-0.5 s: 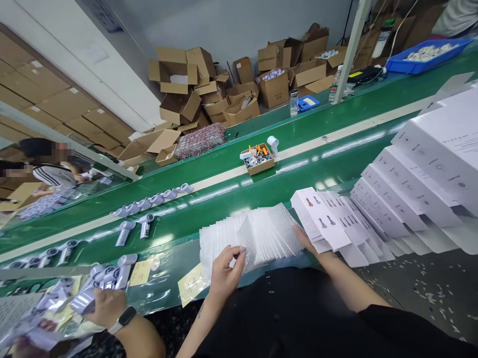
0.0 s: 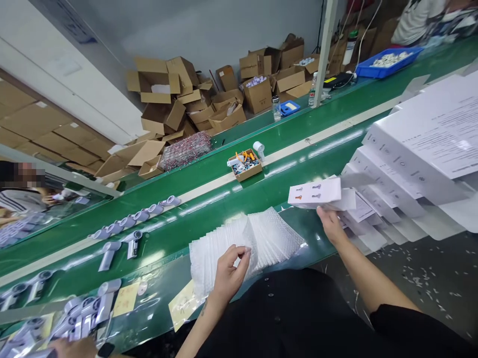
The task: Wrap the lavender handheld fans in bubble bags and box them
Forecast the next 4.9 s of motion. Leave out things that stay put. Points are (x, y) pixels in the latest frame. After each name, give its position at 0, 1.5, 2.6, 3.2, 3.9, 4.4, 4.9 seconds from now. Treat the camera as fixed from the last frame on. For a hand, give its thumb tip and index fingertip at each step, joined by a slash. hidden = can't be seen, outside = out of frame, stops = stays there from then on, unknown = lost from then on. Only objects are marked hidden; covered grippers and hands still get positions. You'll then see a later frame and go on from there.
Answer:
lavender handheld fan: hidden (174, 272) (153, 300) (155, 332) (229, 278) (225, 285) (242, 289)
clear bubble bag: (249, 244) (244, 232) (143, 357) (179, 263) (218, 237) (231, 219) (239, 230)
left hand: (248, 254)/(250, 253) (246, 248)/(249, 248) outside (192, 280)/(198, 273) (220, 256)/(227, 253) (229, 265)/(233, 257) (250, 269)/(255, 265)

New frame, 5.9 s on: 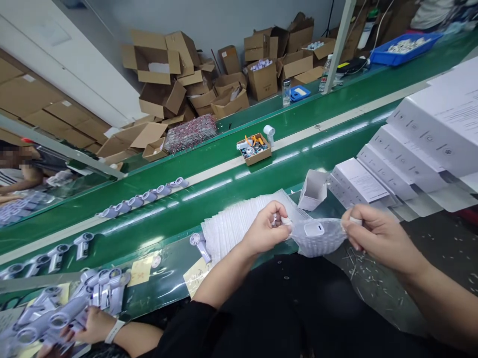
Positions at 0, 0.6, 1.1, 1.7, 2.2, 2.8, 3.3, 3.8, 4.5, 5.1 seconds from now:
white product box: (313, 191) (313, 191) (315, 197) (307, 193) (298, 174) (288, 154) stops
lavender handheld fan: (317, 234) (298, 191) (321, 178) (312, 190) hidden hidden hidden hidden hidden hidden
lavender handheld fan: (200, 246) (200, 246) (200, 246) (200, 246) (201, 248) (214, 233) (337, 230) (324, 237) (329, 227) (334, 237)
clear bubble bag: (317, 236) (296, 189) (321, 176) (312, 190) hidden hidden hidden hidden hidden hidden
clear bubble bag: hidden hidden hidden hidden hidden hidden (301, 211) (303, 201) (303, 199) (308, 191)
left hand: (293, 228)/(284, 217) (291, 183)/(282, 180) (318, 181)/(314, 172) (319, 200)/(312, 189) (199, 250)/(198, 249) (208, 239)/(214, 240) (322, 231)/(313, 226) (306, 219)/(308, 218) (304, 208)/(306, 210) (315, 208)/(317, 210)
right hand: (342, 224)/(359, 238) (322, 205)/(331, 186) (310, 200)/(321, 186) (309, 197)/(317, 182) unknown

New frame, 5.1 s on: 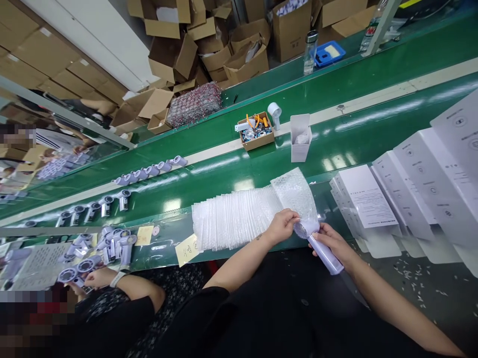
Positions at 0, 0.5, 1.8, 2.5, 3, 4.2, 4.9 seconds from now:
white product box: (362, 199) (362, 199) (362, 199) (355, 196) (294, 203) (308, 199) (295, 192)
lavender handheld fan: (319, 246) (327, 253) (279, 285) (263, 290) (266, 217) (305, 196) hidden
clear bubble bag: (296, 197) (306, 198) (286, 271) (271, 274) (275, 202) (303, 192) (283, 155)
left hand: (298, 219)/(299, 221) (310, 244)/(314, 241) (295, 248)/(300, 242) (263, 255)/(262, 249) (248, 190)/(250, 186) (295, 189)/(295, 184) (294, 203)/(295, 197)
right hand: (313, 233)/(313, 226) (320, 235)/(322, 225) (313, 257)/(310, 261) (350, 233)/(357, 238) (294, 215)/(298, 202) (301, 207)/(305, 196) (295, 202)/(297, 186)

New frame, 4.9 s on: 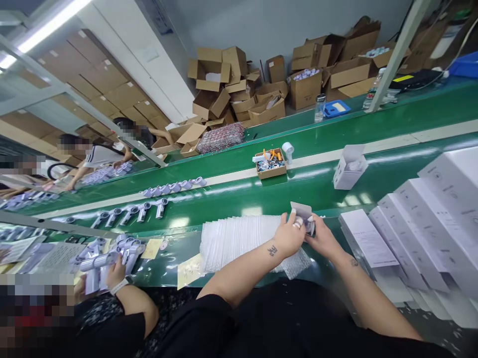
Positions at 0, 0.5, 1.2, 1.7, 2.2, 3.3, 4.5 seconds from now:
white product box: (303, 220) (271, 171) (236, 201) stops
clear bubble bag: (294, 186) (287, 171) hidden hidden hidden hidden hidden
clear bubble bag: hidden (284, 243) (284, 243) (284, 243) (294, 244) (264, 247) (157, 290)
left hand: (303, 233)/(304, 227) (275, 264)/(276, 264) (248, 277)/(252, 277) (240, 283)/(245, 284) (270, 284)/(267, 256) (235, 274)/(240, 270) (136, 306)/(144, 301)
right hand: (304, 232)/(307, 216) (286, 182)/(290, 168) (272, 257)/(279, 242) (271, 266)/(279, 249) (288, 242)/(287, 243) (254, 268)/(254, 252) (181, 246)/(187, 245)

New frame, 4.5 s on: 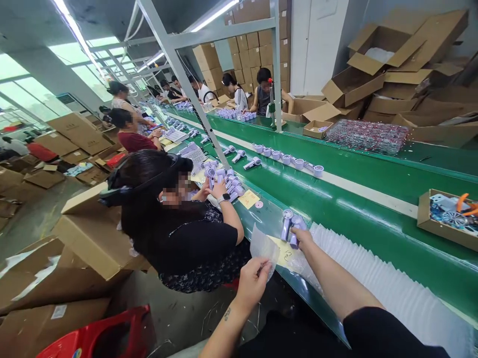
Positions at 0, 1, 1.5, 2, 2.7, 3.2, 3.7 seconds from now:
lavender handheld fan: (297, 229) outside outside outside hidden hidden outside
clear bubble bag: (264, 250) (409, 300) outside outside outside outside outside
left hand: (267, 264)/(270, 263) (451, 343)/(463, 351) outside outside outside outside outside
right hand: (290, 225)/(292, 226) outside outside outside unknown

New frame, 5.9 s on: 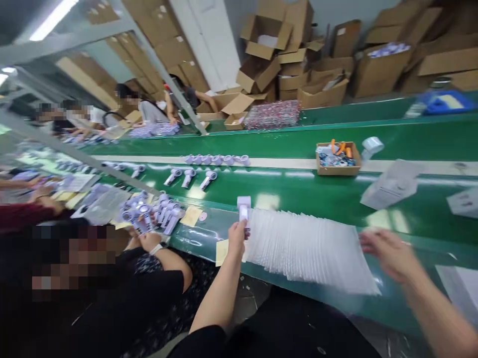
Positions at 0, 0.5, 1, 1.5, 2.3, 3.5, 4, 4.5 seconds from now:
white product box: outside outside outside outside outside outside outside (432, 260)
lavender handheld fan: (244, 214) (465, 319) (451, 331) outside (470, 342) outside (401, 271) (435, 260)
clear bubble bag: (357, 259) (363, 260) (376, 258) (416, 250) (412, 267) (458, 329) (377, 259) (408, 248)
left hand: (250, 221)/(250, 228) (367, 303)/(365, 296) (386, 275)/(383, 277) (414, 296)/(418, 301) (422, 311)/(418, 311) (465, 322)/(462, 312) (360, 230)/(357, 236) (378, 207)/(375, 221)

